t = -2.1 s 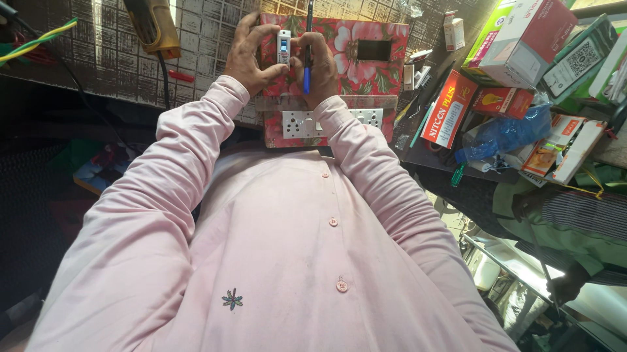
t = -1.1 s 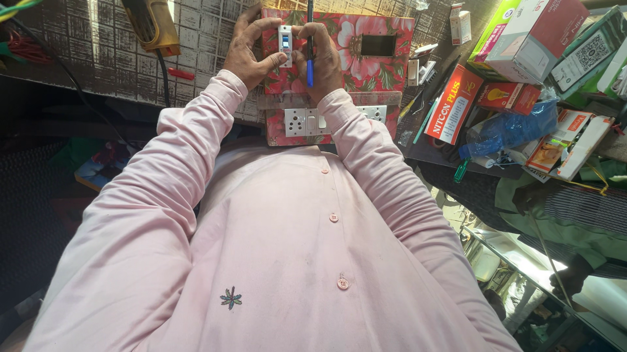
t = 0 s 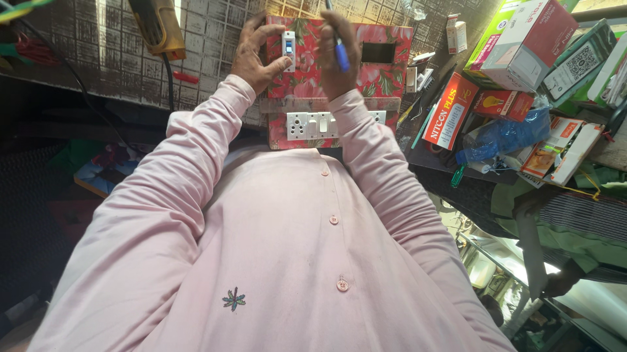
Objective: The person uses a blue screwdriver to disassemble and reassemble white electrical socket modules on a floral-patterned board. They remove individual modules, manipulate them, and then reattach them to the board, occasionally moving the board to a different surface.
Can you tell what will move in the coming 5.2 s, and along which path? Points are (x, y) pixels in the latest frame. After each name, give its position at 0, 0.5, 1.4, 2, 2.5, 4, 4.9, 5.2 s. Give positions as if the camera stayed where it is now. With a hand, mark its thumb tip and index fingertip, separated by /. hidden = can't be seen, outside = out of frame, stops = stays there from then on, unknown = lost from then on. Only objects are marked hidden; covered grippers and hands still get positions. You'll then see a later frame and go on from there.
blue-capped pen-like screwdriver: (337, 41) (319, 27) (308, 21) (317, 20) (322, 61) (315, 27) (358, 40) (401, 138)
right hand: (321, 30)/(319, 22) (303, 22)/(309, 22) (288, 22)/(297, 22) (300, 17)/(305, 20) (305, 58)/(310, 59) (299, 23)/(305, 24) (340, 31)/(341, 28) (394, 126)/(398, 116)

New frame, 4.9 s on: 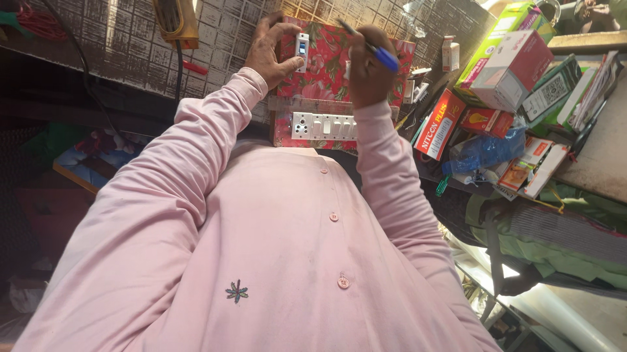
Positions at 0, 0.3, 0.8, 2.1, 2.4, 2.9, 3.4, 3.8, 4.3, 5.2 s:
blue-capped pen-like screwdriver: (372, 47) (399, 144) (376, 188) (428, 287) (445, 320) (417, 250) (394, 165) (374, 136) (359, 143) (382, 139)
white breaker with blue toggle: (302, 51) (297, 51) (294, 35) (244, 56) (244, 51) (243, 42) stops
steel ruler: (333, 108) (333, 108) (333, 108) (333, 108) (336, 118) (291, 74) (285, 64) (285, 85) stops
white socket module: (368, 135) (368, 135) (368, 135) (368, 135) (368, 135) (368, 135) (368, 135) (368, 135) (354, 138) (368, 146)
white socket module: (302, 125) (302, 125) (302, 125) (302, 125) (302, 125) (302, 125) (302, 125) (302, 125) (284, 118) (295, 124)
left hand: (300, 63)/(297, 32) (298, 65)/(289, 37) (294, 40)/(283, 10) (260, 100)/(257, 77) (279, 102)/(281, 80) (235, 74)/(233, 75) (225, 84)/(215, 76) (271, 122)/(259, 98) (273, 124)/(256, 82) (299, 108)/(294, 94)
right hand: (356, 37)/(357, 34) (394, 132)/(398, 123) (369, 181)/(375, 174) outside (435, 311)/(453, 301) (409, 241)/(416, 232) (391, 161)/(393, 156) (372, 140)/(383, 134) (359, 148)/(370, 140) (364, 139)/(380, 138)

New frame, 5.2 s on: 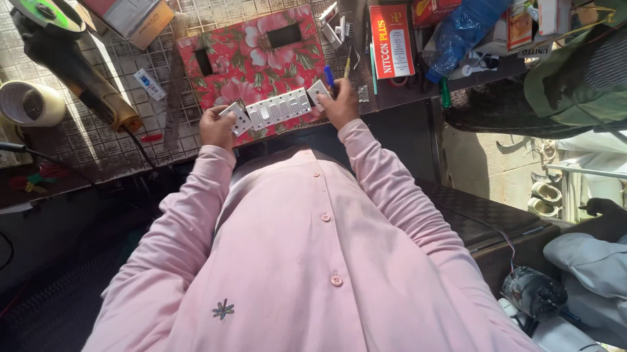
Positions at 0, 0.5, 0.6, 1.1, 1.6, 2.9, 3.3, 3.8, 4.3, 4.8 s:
blue-capped pen-like screwdriver: (331, 80) (315, 83) (306, 84) (294, 93) (354, 56) (417, 142) (411, 136) (405, 137) (352, 142) (300, 168)
red floral switchboard box: (255, 73) (255, 73) (255, 73) (255, 73) (255, 73) (258, 78) (265, 63) (289, 80) (271, 156) (203, 244)
white socket module: (319, 95) (308, 102) (302, 104) (293, 115) (342, 79) (352, 61) stops
white socket module: (236, 118) (260, 139) (262, 135) (268, 125) (320, 75) (338, 61) stops
bunch of white switch modules: (278, 109) (277, 108) (274, 108) (278, 106) (327, 58) (339, 32) stops
left hand: (234, 104)/(227, 97) (269, 110)/(256, 99) (268, 114)/(260, 100) (271, 103)/(278, 96) (338, 51)/(343, 54) (213, 127)/(200, 132) (244, 111)/(209, 125) (277, 152)/(264, 164) (270, 230)/(265, 235) (188, 293)/(188, 303)
right hand: (315, 92)/(330, 80) (307, 100)/(306, 97) (300, 103)/(299, 99) (290, 114)/(287, 108) (339, 74)/(334, 65) (419, 125)/(408, 124) (411, 130)/(401, 123) (393, 133)/(387, 125) (336, 153)/(332, 133) (286, 181)/(277, 169)

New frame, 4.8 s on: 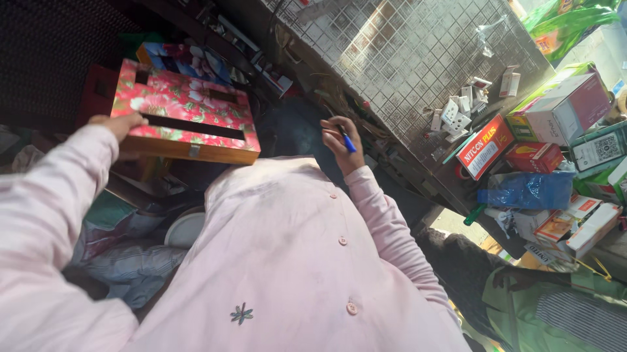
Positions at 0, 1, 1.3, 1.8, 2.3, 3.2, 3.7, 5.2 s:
blue-capped pen-like screwdriver: (346, 140) (374, 204) (378, 174) (379, 154) (373, 160) (352, 136) (375, 163) (471, 138)
red floral switchboard box: (184, 108) (189, 77) (194, 52) stops
maroon switchboard box: (100, 96) (100, 96) (100, 96) (100, 96) (101, 112) (94, 120) (136, 98) (405, 46)
left hand: (147, 115)/(130, 123) (165, 71)/(138, 77) (136, 63)/(100, 73) (159, 138)/(123, 130) (155, 115)/(135, 109) (120, 116)/(118, 125) (185, 124)/(156, 119) (341, 76)/(351, 19)
right hand: (326, 136)/(331, 122) (363, 195)/(370, 189) (364, 167)/(369, 159) (363, 154)/(368, 145) (356, 157)/(361, 149) (333, 135)/(338, 126) (359, 156)/(364, 148) (461, 130)/(464, 138)

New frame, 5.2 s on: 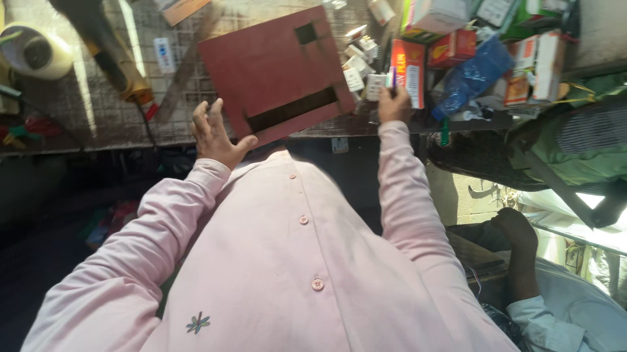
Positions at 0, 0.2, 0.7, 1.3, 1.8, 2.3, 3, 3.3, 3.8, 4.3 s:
blue-capped pen-like screwdriver: (394, 82) (347, 98) (266, 115) (366, 72) (382, 64) (331, 79) (354, 63) (354, 62) (364, 56) (293, 98)
white socket module: (378, 87) (325, 107) (264, 120) stops
white socket module: (353, 79) (353, 79) (353, 79) (358, 69) (359, 77) (332, 89) stops
white switch module: hidden hidden hidden hidden hidden hidden hidden hidden (366, 63) (282, 113)
left hand: (252, 140)/(218, 100) (259, 149)/(236, 108) (272, 136)/(255, 107) (267, 135)/(249, 110) (265, 136)/(248, 111) (265, 136)/(249, 111) (265, 138)/(247, 112) (256, 132)/(233, 108) (266, 111)/(250, 85) (285, 136)/(266, 101)
right hand: (381, 83)/(388, 86) (334, 107)/(336, 109) (270, 121)/(279, 118) (352, 74)/(364, 68) (359, 72)/(363, 72) (326, 95)/(338, 82) (349, 70)/(360, 48) (355, 71)/(358, 49) (359, 65)/(368, 56) (286, 119)/(297, 112)

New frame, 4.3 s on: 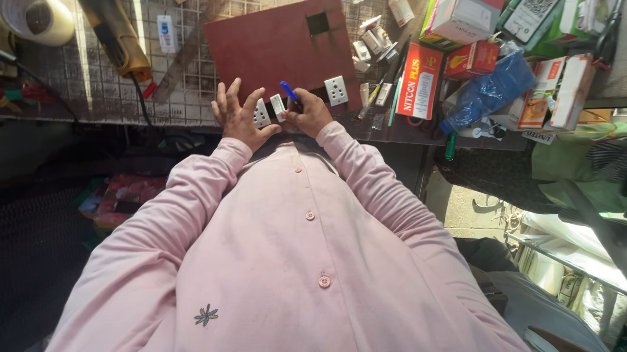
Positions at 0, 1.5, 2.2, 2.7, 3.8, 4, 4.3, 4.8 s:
blue-capped pen-like screwdriver: (291, 94) (302, 94) (288, 102) (370, 33) (322, 90) (374, 83) (370, 84) (312, 90)
white switch module: hidden (365, 93) (365, 93) (365, 93) (365, 93) (365, 92) (366, 90) (308, 99)
left hand: (279, 131)/(263, 93) (292, 121)/(287, 88) (287, 121)/(284, 93) (279, 133)/(270, 105) (303, 122)/(294, 89) (303, 121)/(293, 88) (304, 120)/(293, 87) (308, 118)/(303, 86)
right hand: (282, 114)/(294, 108) (292, 105)/(304, 94) (285, 111)/(294, 102) (370, 41)/(377, 25) (318, 93)/(324, 88) (364, 89)/(374, 84) (363, 88)/(374, 85) (311, 102)/(318, 94)

